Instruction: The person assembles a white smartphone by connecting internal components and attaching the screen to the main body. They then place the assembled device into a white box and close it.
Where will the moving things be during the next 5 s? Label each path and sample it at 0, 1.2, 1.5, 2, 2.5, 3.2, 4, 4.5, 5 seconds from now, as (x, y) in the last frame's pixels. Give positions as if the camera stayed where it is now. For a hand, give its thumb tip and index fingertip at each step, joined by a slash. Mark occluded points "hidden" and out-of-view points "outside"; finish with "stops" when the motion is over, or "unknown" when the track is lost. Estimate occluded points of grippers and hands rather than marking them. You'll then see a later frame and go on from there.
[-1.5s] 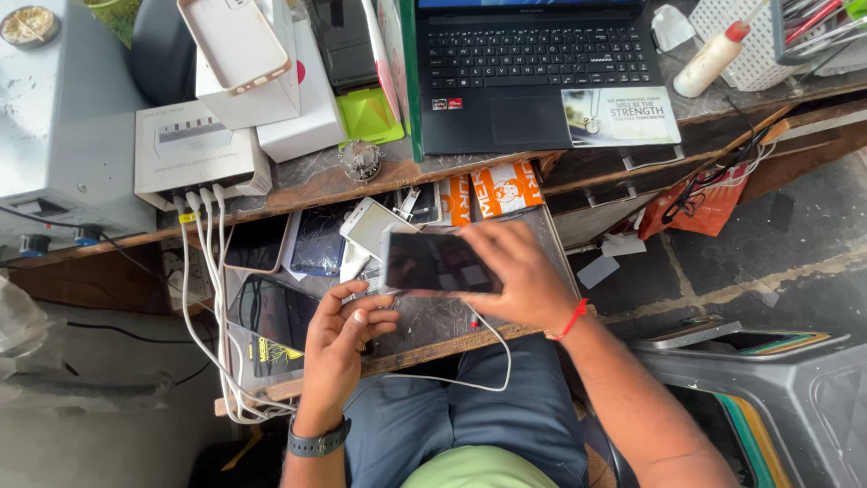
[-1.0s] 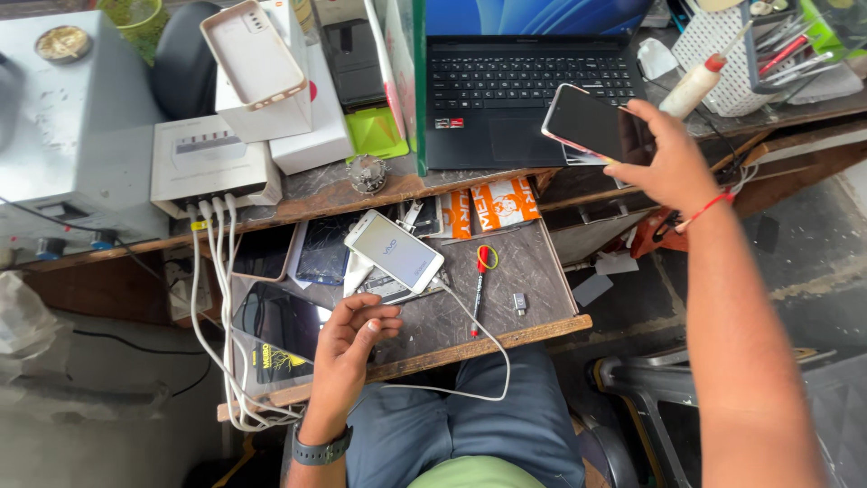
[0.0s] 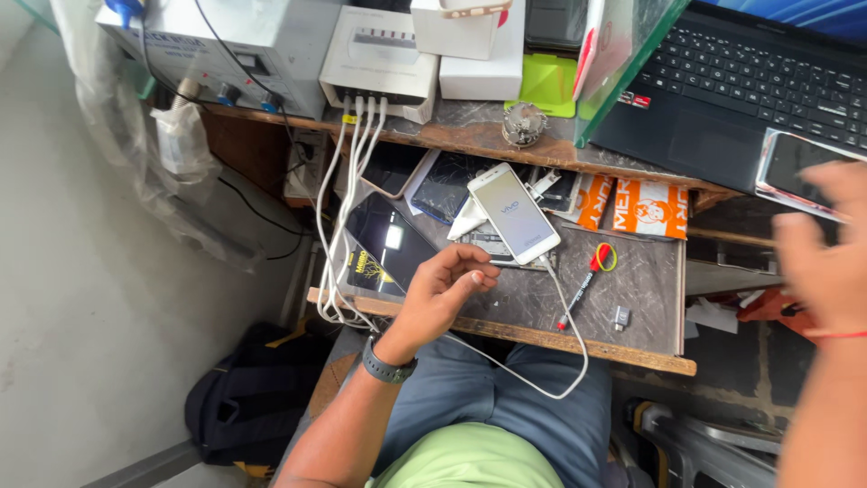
white Vivo smartphone: (513, 213) (518, 209) (534, 223) (580, 247) (636, 234) (565, 293) (544, 308) (553, 311) (548, 326)
white charging cable: (558, 396) (558, 396) (558, 397) (488, 401) (490, 396) (504, 381) (495, 388) (495, 381) (483, 366)
left hand: (480, 273)/(487, 260) (481, 275)/(487, 268) (479, 270)/(487, 260) (532, 300)/(524, 312) (497, 305)/(500, 317) (478, 263)/(488, 290) (494, 276)/(497, 304) (471, 250)/(480, 279) (538, 306)/(531, 281)

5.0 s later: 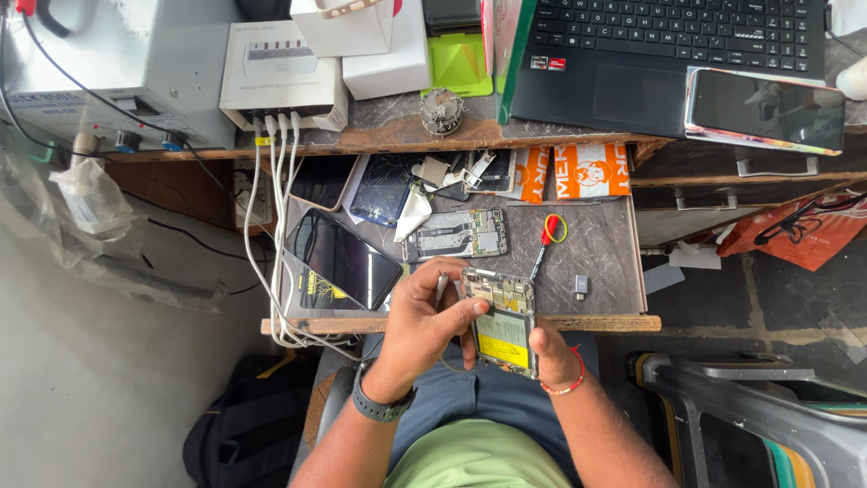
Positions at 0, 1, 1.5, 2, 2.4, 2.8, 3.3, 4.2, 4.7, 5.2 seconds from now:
white Vivo smartphone: (501, 320) (470, 269) (456, 288) (459, 294) (460, 289) (464, 287) stops
white charging cable: (458, 369) (459, 353) (420, 249) (427, 253) (426, 251) (427, 251) (420, 258) stops
left hand: (484, 304)/(476, 278) (471, 292)/(461, 264) (443, 245)/(444, 255) (446, 255)/(448, 258) (445, 254)/(446, 257) (451, 251)/(451, 254) (453, 255)/(454, 262) (451, 255)/(455, 262) (453, 256)/(453, 264) (452, 252)/(457, 254)
right hand: (545, 337)/(470, 303) (458, 322)/(498, 238) (489, 293)/(476, 274) (492, 288)/(482, 293) (493, 283)/(484, 287) (498, 274)/(489, 279) (505, 275)/(498, 281) (505, 276)/(497, 282) (505, 278)/(495, 282) (492, 287)/(479, 274)

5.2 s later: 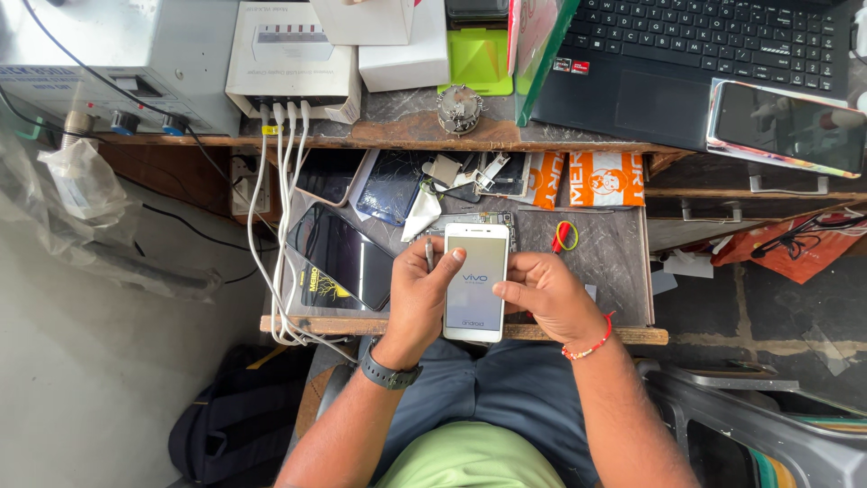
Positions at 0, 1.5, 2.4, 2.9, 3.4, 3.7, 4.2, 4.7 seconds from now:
white Vivo smartphone: (475, 282) (495, 240) (681, 272) (618, 259) (575, 256) (573, 252) (535, 252) (545, 247)
white charging cable: (429, 255) (487, 345) (452, 363) stops
phone chassis with exposed circuit board: (474, 221) (474, 221) (474, 221) (474, 230) (469, 237) (466, 245) (424, 224) (395, 251)
left hand: (461, 248)/(465, 250) (478, 265)/(486, 260) (598, 363)/(589, 298) (485, 277)/(483, 225) (459, 267)/(456, 214) (466, 242)/(457, 223) (416, 225)/(403, 219) (380, 247)/(381, 243)
right hand: (499, 286)/(485, 272) (646, 275)/(650, 254) (700, 285)/(681, 269) (628, 272)/(616, 242) (582, 263)/(570, 236) (582, 262)/(587, 218) (546, 258)/(537, 216) (565, 257)/(579, 204)

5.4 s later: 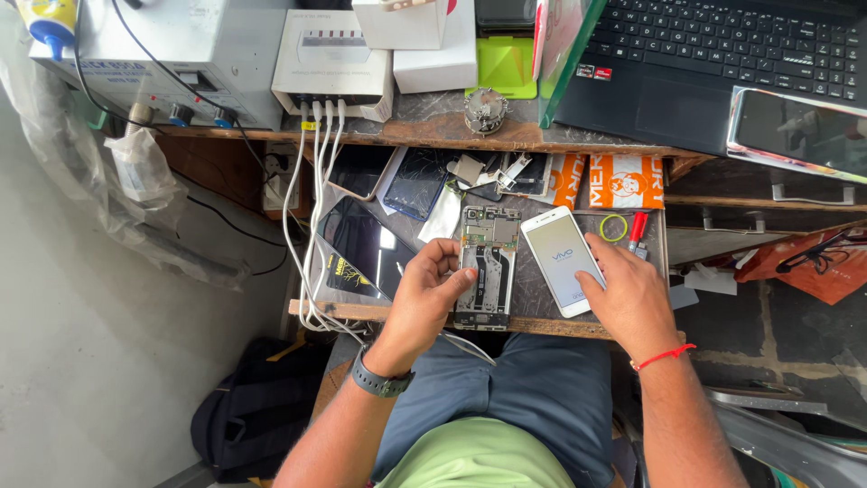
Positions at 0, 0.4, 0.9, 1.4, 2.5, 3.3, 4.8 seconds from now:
white Vivo smartphone: (564, 260) (565, 261) (552, 222) stops
phone chassis with exposed circuit board: (485, 268) (488, 266) (548, 272) (560, 270) (556, 275) (552, 275) (564, 271)
white earbuds case: hidden hidden hidden (471, 157) (424, 159) (415, 163) (415, 163)
left hand: (472, 271)/(471, 254) (474, 270)/(474, 255) (511, 249)/(510, 228) (462, 250)/(469, 239) (440, 206)/(425, 159) (423, 251)/(412, 210) (460, 246)/(438, 217)
right hand: (579, 273)/(590, 235) (579, 278)/(586, 245) (551, 266)/(546, 243) (566, 263)/(560, 242) (560, 270)/(551, 246) (560, 271)/(550, 247) (572, 264)/(564, 242)

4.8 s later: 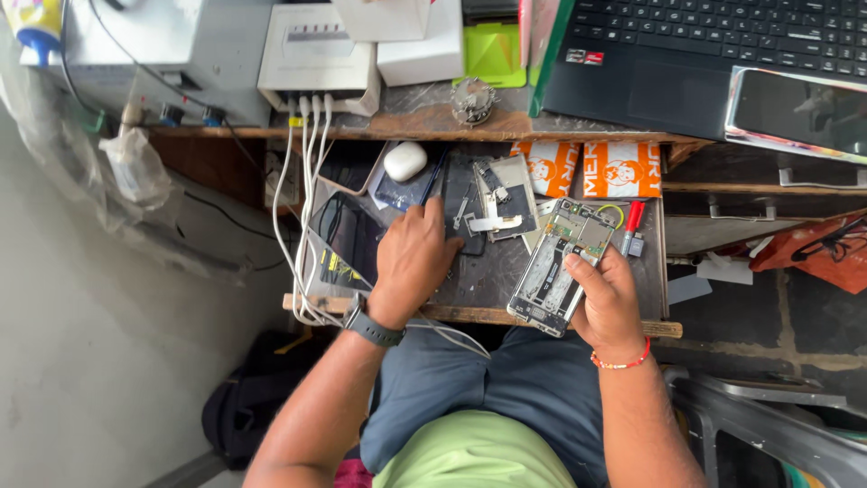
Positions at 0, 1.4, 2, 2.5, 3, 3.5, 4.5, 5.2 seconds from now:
phone chassis with exposed circuit board: (561, 267) (562, 267) (566, 269) (565, 266) (563, 269) (565, 275) (550, 282) (610, 261)
black phone screen panel: (463, 207) (483, 201) (463, 194) (438, 195) (427, 246) (420, 241) (497, 275) (583, 220)
left hand: (458, 243)/(435, 214) (467, 245)/(473, 205) (442, 234)/(452, 195) (415, 230)/(420, 192) (399, 267)/(401, 235) (391, 259)/(389, 233) (447, 292)/(476, 268) (453, 271)/(455, 256)
right hand: (571, 259)/(563, 237) (571, 259)/(565, 237) (574, 259)/(567, 237) (572, 261)/(567, 235) (569, 261)/(563, 236) (568, 263)/(564, 234) (541, 292)/(543, 269) (632, 248)/(621, 232)

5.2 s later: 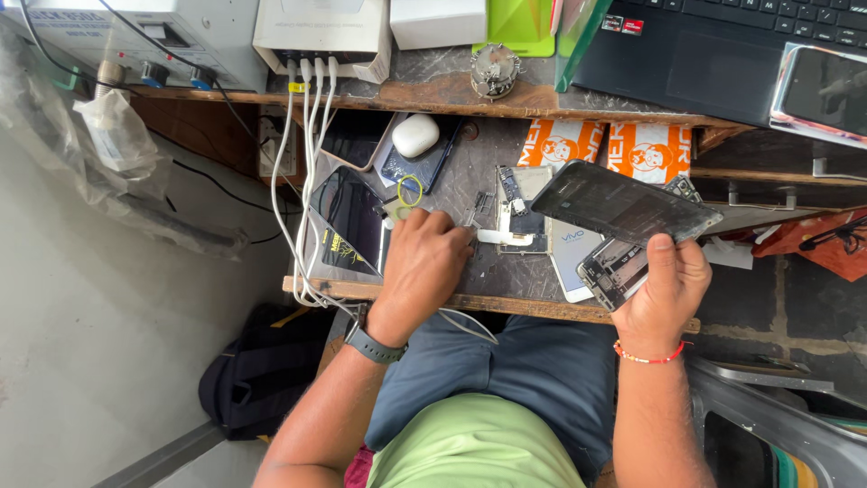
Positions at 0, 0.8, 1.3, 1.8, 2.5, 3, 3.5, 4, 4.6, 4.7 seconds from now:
phone chassis with exposed circuit board: (637, 251) (627, 251) (621, 250) (616, 247) (610, 247) (601, 252) (610, 250) (620, 261) (629, 268) (627, 268)
black phone screen panel: (623, 207) (607, 207) (600, 204) (590, 207) (567, 222) (539, 224) (542, 218) (544, 231) (540, 246) (540, 243)
left hand: (466, 252)/(469, 236) (461, 209)/(465, 203) (459, 198)/(463, 195) (454, 195)/(453, 186) (506, 195)/(511, 183) (503, 185)/(510, 176) (545, 265)/(560, 251) (541, 277)/(568, 262) (544, 298)/(574, 272) (544, 294)/(571, 271)
right hand: (662, 239)/(651, 220) (649, 237)/(638, 222) (642, 235)/(630, 223) (636, 232)/(623, 236) (618, 239)/(604, 233) (596, 247)/(595, 243) (593, 251)/(598, 247) (596, 267)/(604, 261) (598, 276)/(607, 269) (596, 277)/(606, 269)

